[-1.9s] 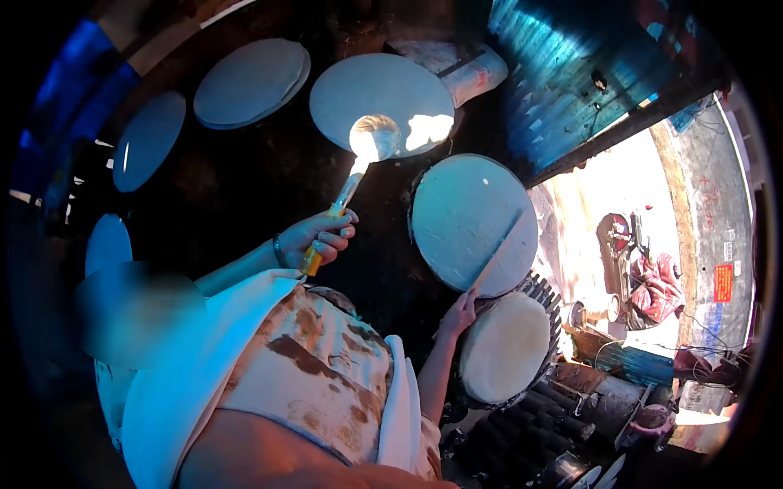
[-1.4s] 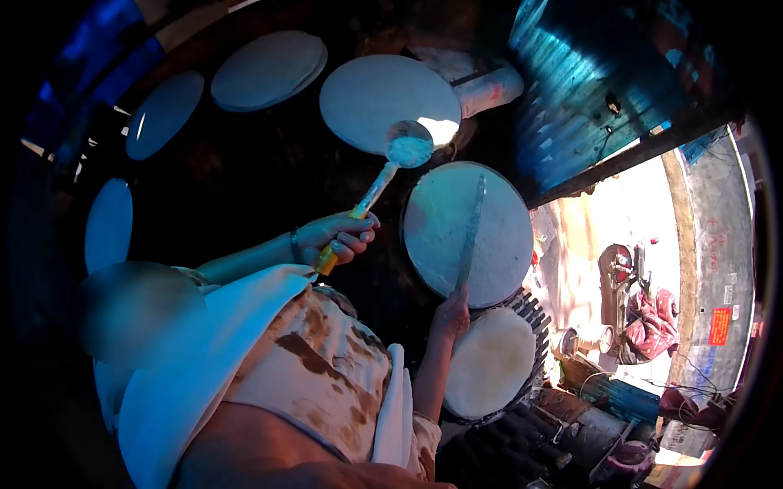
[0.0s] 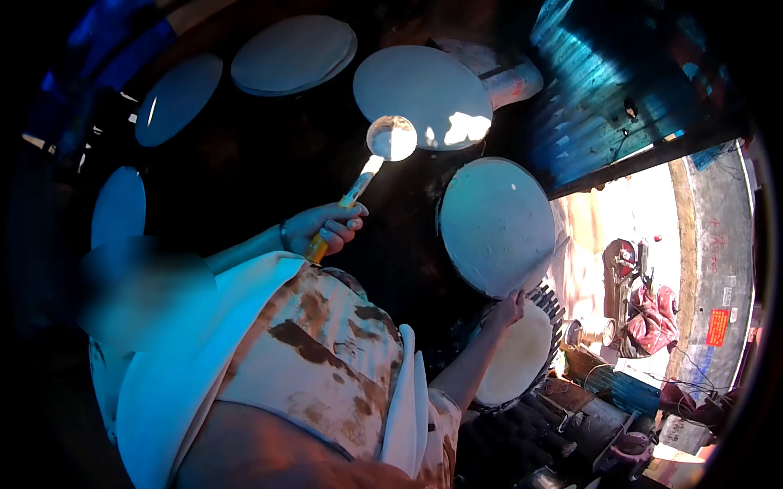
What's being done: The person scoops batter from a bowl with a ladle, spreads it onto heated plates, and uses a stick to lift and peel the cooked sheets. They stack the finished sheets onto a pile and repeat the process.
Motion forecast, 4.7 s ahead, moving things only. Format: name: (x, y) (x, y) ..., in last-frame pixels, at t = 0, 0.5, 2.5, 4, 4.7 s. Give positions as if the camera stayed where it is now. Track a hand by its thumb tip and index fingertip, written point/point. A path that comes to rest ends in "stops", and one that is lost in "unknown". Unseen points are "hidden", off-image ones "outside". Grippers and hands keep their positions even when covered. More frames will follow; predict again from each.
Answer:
metal ladle with yellow handle: (360, 185) (410, 174) (202, 148) (254, 95) (262, 102)
long flat wooden stick: (529, 282) (540, 298) (210, 167) (264, 115) (271, 122)
left hand: (355, 199)/(364, 205) (398, 183)/(412, 192) (209, 166)/(218, 166) (269, 118)/(271, 120) (275, 131)/(279, 131)
right hand: (507, 287)/(513, 285) (532, 312)/(539, 305) (73, 259)/(43, 228) unknown

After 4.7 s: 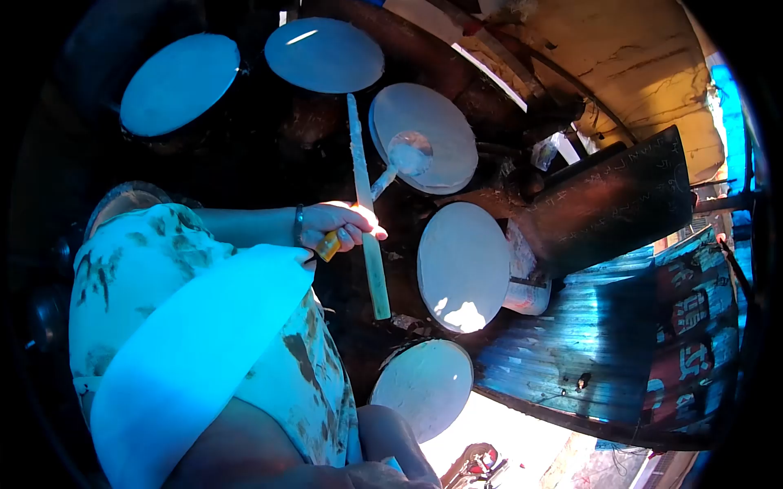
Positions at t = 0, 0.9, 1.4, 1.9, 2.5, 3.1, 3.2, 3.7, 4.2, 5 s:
metal ladle with yellow handle: (378, 188) (337, 179) (292, 130) (271, 111) (277, 98) (272, 89) (279, 91) (364, 166) (435, 306) (447, 317)
long flat wooden stick: (367, 211) (327, 203) (288, 156) (277, 138) (287, 124) (269, 107) (275, 107) (349, 184) (417, 324) (422, 329)
thin round cooked sheet: (426, 136) (426, 136) (426, 136) (426, 136) (415, 127) (430, 95) (427, 113) (402, 339) outside (376, 474)
left hand: (363, 221)/(365, 224) (330, 198)/(340, 206) (294, 158)/(306, 162) (273, 137)/(275, 138) (289, 122)/(289, 119) (280, 111)/(289, 118) (285, 114)/(292, 119) (351, 187)/(355, 186) (423, 311)/(426, 318) (430, 314)/(434, 328)
right hand: outside/(534, 461) (236, 425)/(225, 373) (236, 309)/(231, 271) (430, 186)/(426, 189) (456, 164)/(453, 168) (456, 134)/(452, 138) (463, 153)/(460, 154) (449, 386)/(443, 389) outside outside

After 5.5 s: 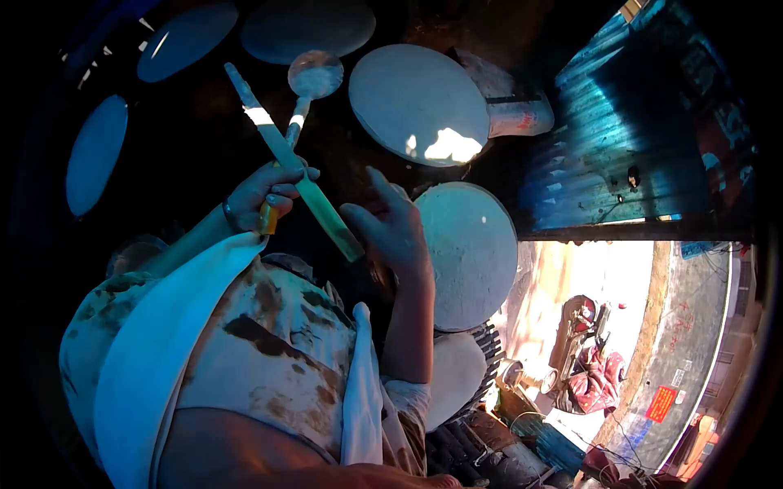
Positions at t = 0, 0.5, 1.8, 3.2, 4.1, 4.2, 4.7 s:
metal ladle with yellow handle: (292, 134) (132, 271) (110, 332) (287, 13) (336, 1) outside outside
long flat wooden stick: (291, 165) (164, 204) (136, 273) (334, 72) (332, 50) (335, 53) (306, 34)
left hand: (295, 161)/(302, 160) (138, 267)/(144, 273) (127, 343)/(128, 340) (291, 24)/(291, 32) (315, 22)/(328, 15) (310, 12)/(325, 2) (272, 17)/(281, 5)
right hand: (322, 220)/(342, 176) (194, 244)/(187, 224) (173, 272)/(168, 267) (319, 96)/(329, 89) (328, 54)/(330, 54) (330, 49)/(333, 51) (311, 25)/(315, 27)

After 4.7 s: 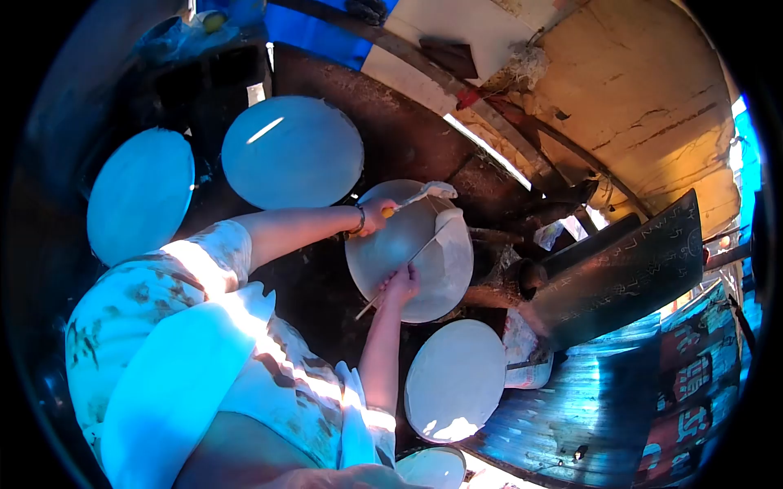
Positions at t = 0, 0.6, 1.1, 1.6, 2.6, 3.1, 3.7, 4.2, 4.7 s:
metal ladle with yellow handle: (410, 200) (319, 245) (279, 210) (257, 217) (265, 219) (255, 237) (255, 262) (173, 280) (181, 271)
long flat wooden stick: (403, 269) (448, 275) (420, 272) (411, 270) (403, 242) (391, 261) (419, 299) (319, 300) (355, 323)
left hand: (383, 224)/(397, 206) (294, 279)/(304, 252) (258, 270)/(270, 245) (266, 264)/(271, 236) (269, 270)/(277, 242) (260, 294)/(267, 262) (258, 314)/(265, 283) (186, 320)/(199, 295) (176, 319)/(196, 293)
right hand: (413, 266)/(414, 263) (425, 274)/(426, 268) (424, 289)/(422, 283) (433, 289)/(431, 281) (417, 275)/(414, 267) (426, 305)/(421, 299) (414, 317)/(412, 299) (324, 308)/(321, 308) (346, 334)/(345, 335)

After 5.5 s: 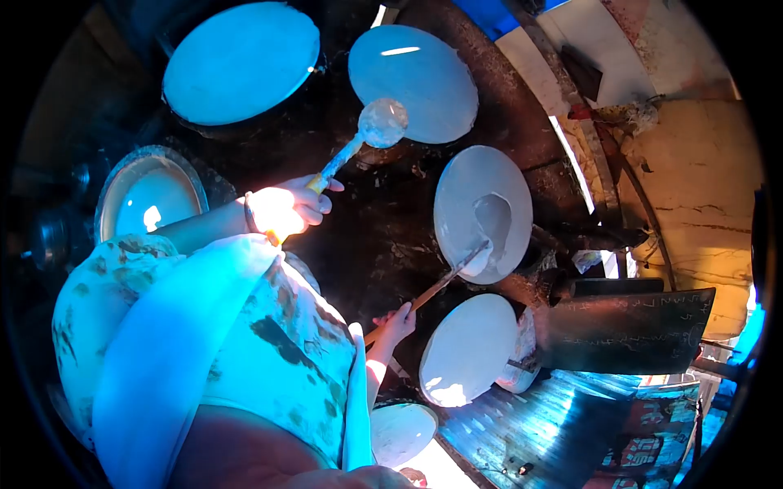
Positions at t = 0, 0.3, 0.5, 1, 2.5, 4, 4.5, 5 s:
metal ladle with yellow handle: (339, 161) (354, 162) (360, 163) (371, 172) (353, 161) (460, 224) (498, 193) (375, 157)
long flat wooden stick: (429, 293) (432, 278) (450, 292) (449, 252) (458, 257) (419, 257) (497, 257) (480, 264)
left hand: (312, 200)/(335, 178) (328, 202)/(349, 181) (336, 201)/(358, 180) (360, 207)/(372, 194) (319, 213)/(342, 188) (450, 248)/(443, 241) (488, 182)/(489, 197) (355, 172)/(363, 176)
right hand: (414, 294)/(406, 295) (405, 299)/(420, 294) (453, 280)/(448, 279) (460, 253)/(450, 254) (449, 274)/(444, 277) (435, 250)/(416, 250) (474, 261)/(489, 260) (466, 262)/(470, 263)

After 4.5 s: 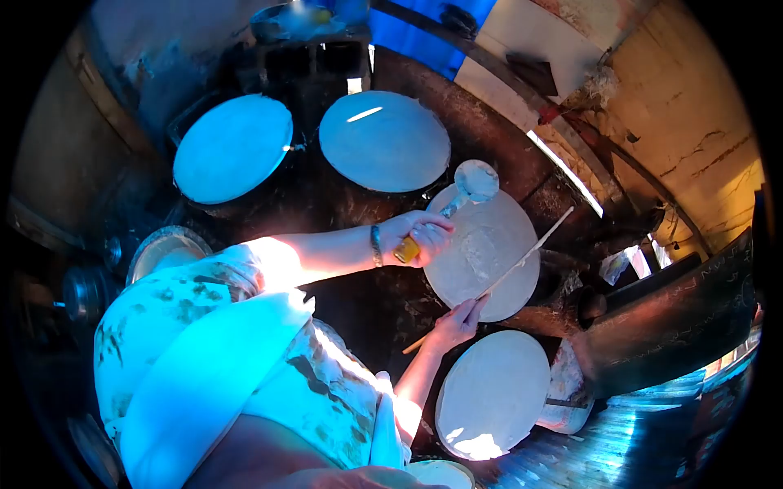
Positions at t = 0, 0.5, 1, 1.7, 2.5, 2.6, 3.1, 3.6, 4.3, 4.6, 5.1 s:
metal ladle with yellow handle: (448, 211) (329, 211) (309, 177) (378, 238) (436, 321) (439, 320) (455, 305) (473, 321) outside outside outside
long flat wooden stick: (492, 287) (490, 304) (441, 219) (412, 321) (431, 370) (432, 370) (437, 388) (434, 460) outside outside outside
left hand: (437, 205)/(437, 218) (315, 228)/(320, 229) (300, 203)/(306, 200) (362, 270)/(367, 266) (407, 337)/(411, 330) (409, 334)/(413, 326) (434, 306)/(440, 312) (452, 333)/(460, 344) outside outside (404, 475)/(409, 474)
right hand: (465, 296)/(486, 292) (474, 304)/(480, 306) (438, 240)/(448, 228) (388, 341)/(402, 339) (411, 378)/(419, 371) (410, 376)/(418, 370) (405, 383)/(415, 381) (426, 450)/(429, 446) outside outside outside

